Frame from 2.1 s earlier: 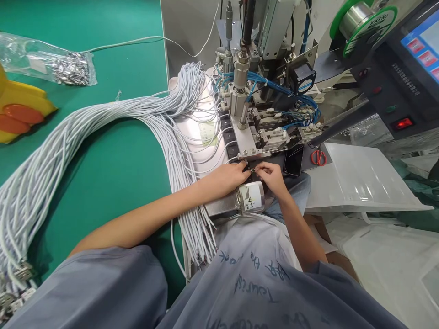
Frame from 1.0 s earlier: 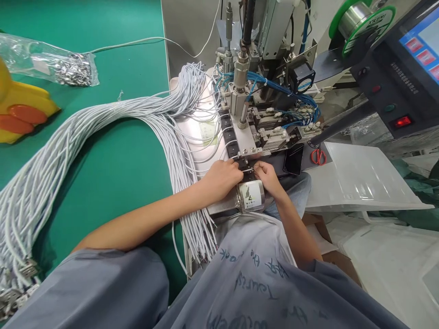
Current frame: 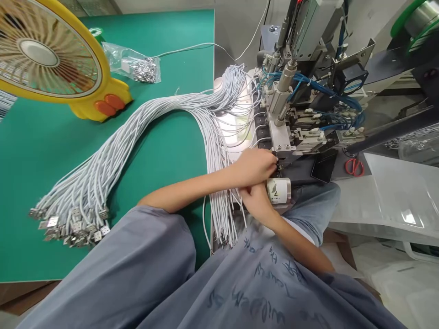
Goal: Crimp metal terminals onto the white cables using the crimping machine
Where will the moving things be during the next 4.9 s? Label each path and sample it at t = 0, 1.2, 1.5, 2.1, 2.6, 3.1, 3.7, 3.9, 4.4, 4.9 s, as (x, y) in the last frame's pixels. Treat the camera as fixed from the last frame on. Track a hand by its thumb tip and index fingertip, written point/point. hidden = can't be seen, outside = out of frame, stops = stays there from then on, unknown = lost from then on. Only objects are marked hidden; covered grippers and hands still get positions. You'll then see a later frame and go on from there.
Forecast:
white cable: (237, 150) (242, 158) (242, 158) (242, 158) (242, 158) (242, 158) (242, 158) (242, 158) (242, 158) hidden
white cable: (241, 203) (294, 157) (294, 157) (288, 163) (284, 164) (282, 163) (281, 163) (281, 164) (280, 164) (272, 161)
left hand: (274, 166)/(268, 171) (283, 161)/(287, 164) (284, 161)/(286, 166) (276, 164)/(277, 168) (266, 167)/(268, 170) (268, 167)/(272, 168) (270, 168)/(271, 168) (270, 168)/(271, 168) (267, 168)/(267, 170) (255, 164)/(258, 166)
right hand: (242, 187)/(237, 188) (293, 160)/(287, 159) (291, 160)/(286, 162) (288, 165)/(286, 171) (287, 164)/(283, 166) (284, 164)/(282, 167) (283, 166)/(282, 168) (283, 166)/(282, 167) (281, 162)/(284, 170) (300, 170)/(295, 177)

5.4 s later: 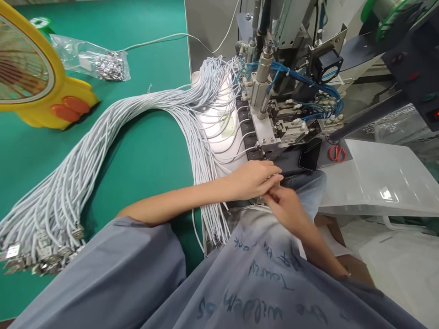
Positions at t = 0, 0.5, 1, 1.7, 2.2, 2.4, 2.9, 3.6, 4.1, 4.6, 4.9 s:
white cable: (225, 175) (277, 159) (276, 159) (277, 156) (273, 158) (270, 157) (268, 159) (267, 157) (263, 160) (259, 162) (257, 161)
left hand: (279, 175)/(273, 179) (272, 159)/(277, 163) (273, 160)/(276, 162) (274, 160)/(276, 165) (269, 159)/(270, 164) (262, 162)/(261, 166) (254, 163)/(261, 161) (257, 164)/(260, 164) (248, 163)/(248, 168) (245, 166)/(245, 172) (244, 168)/(244, 174)
right hand: (261, 191)/(260, 198) (286, 159)/(282, 157) (277, 159)/(275, 157) (280, 156)/(274, 160) (276, 156)/(272, 159) (275, 157)/(270, 158) (272, 159)/(270, 162) (270, 156)/(269, 159) (270, 156)/(269, 162) (276, 154)/(271, 159) (272, 164)/(263, 161)

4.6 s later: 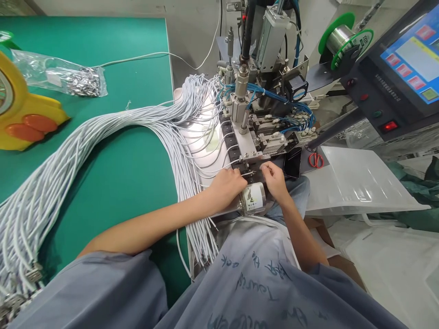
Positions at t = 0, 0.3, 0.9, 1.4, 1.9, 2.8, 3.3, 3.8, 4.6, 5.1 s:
white cable: (244, 175) (243, 175) (235, 163) (215, 174) hidden hidden hidden hidden hidden hidden
white cable: hidden hidden (205, 207) (205, 189) (258, 177) (259, 171) (255, 170) (257, 171) (252, 170) (252, 171)
left hand: (231, 180)/(232, 186) (230, 182)/(230, 188) (233, 171)/(228, 178) (264, 188)/(270, 182) (255, 174)/(260, 174) (257, 174)/(260, 179) (253, 171)/(251, 176) (251, 171)/(255, 177) (239, 175)/(242, 176) (239, 175)/(246, 176)
right hand: (260, 167)/(256, 171) (256, 177)/(249, 174) (204, 203)/(205, 206) (236, 200)/(222, 193) (262, 177)/(268, 176) (261, 171)/(259, 169) (259, 169)/(256, 177) (259, 171)/(255, 174) (258, 169)/(257, 172) (255, 172)/(256, 174)

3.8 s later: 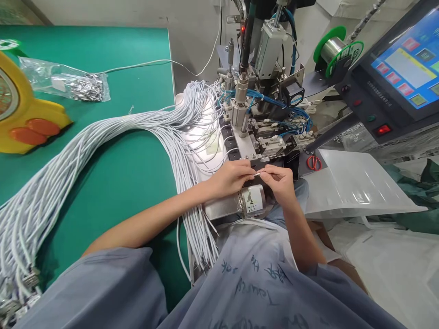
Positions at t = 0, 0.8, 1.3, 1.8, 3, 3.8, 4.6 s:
white cable: (257, 174) (252, 173) (252, 174) (252, 174) (233, 168) (218, 176) hidden
white cable: hidden hidden hidden hidden (207, 210) (211, 187) (261, 177)
left hand: (252, 174)/(255, 179) (239, 178)/(243, 179) (239, 178)/(246, 179) (241, 178)/(249, 176) (226, 172)/(229, 173) (267, 198)/(269, 195) (257, 179)/(261, 183)
right hand: (259, 173)/(255, 177) (258, 172)/(257, 175) (255, 174)/(256, 177) (254, 174)/(254, 176) (212, 215)/(206, 208) (242, 207)/(241, 213) (264, 176)/(259, 178)

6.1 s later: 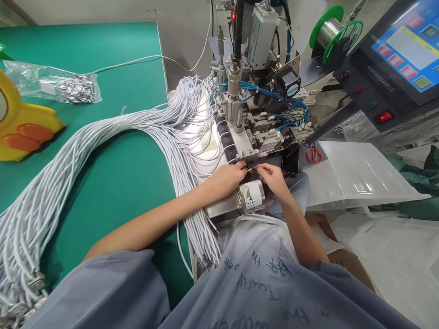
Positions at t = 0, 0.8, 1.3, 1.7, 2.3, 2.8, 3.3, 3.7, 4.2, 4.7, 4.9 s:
white cable: (252, 169) (250, 170) (250, 169) (244, 172) (233, 162) (226, 151) hidden hidden hidden hidden hidden
white cable: hidden hidden hidden hidden (204, 209) (212, 214) (261, 170) (255, 165) stops
left hand: (236, 175)/(242, 175) (239, 176)/(245, 173) (240, 175)/(245, 173) (227, 174)/(229, 181) (227, 167)/(228, 171) (234, 170)/(232, 177) (253, 171)/(259, 170) (249, 168)/(248, 173) (249, 168)/(257, 170) stops
right hand: (258, 168)/(255, 169) (252, 170)/(253, 172) (250, 167)/(255, 173) (262, 164)/(263, 171) (206, 213)/(202, 207) (207, 198)/(212, 204) (259, 172)/(263, 166) (261, 164)/(258, 164) (260, 167)/(258, 172) (259, 167)/(255, 171) (259, 167)/(257, 174)

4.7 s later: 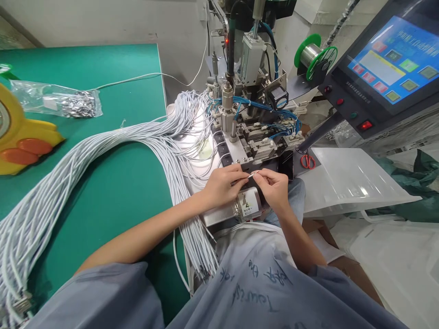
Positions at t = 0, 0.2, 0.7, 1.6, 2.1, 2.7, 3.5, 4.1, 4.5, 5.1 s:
white cable: (250, 175) (250, 175) (250, 176) (250, 178) (248, 177) (247, 178) (241, 179) (230, 171) (230, 170) (224, 156)
white cable: hidden hidden hidden hidden hidden hidden hidden hidden (207, 227) (248, 175)
left hand: (247, 178)/(251, 180) (247, 178)/(250, 179) (243, 176)/(248, 181) (245, 182)/(247, 185) (233, 183)/(242, 180) (238, 184)/(242, 181) (228, 187)/(228, 192) (219, 178)/(224, 179) (221, 176)/(224, 178) (242, 177)/(244, 179)
right hand: (254, 175)/(250, 178) (254, 175)/(252, 182) (254, 175)/(253, 182) (252, 177)/(250, 179) (250, 176)/(249, 179) (248, 176)/(250, 179) (247, 174)/(251, 181) (220, 228)/(217, 222) (213, 235)/(205, 219) (254, 173)/(254, 166)

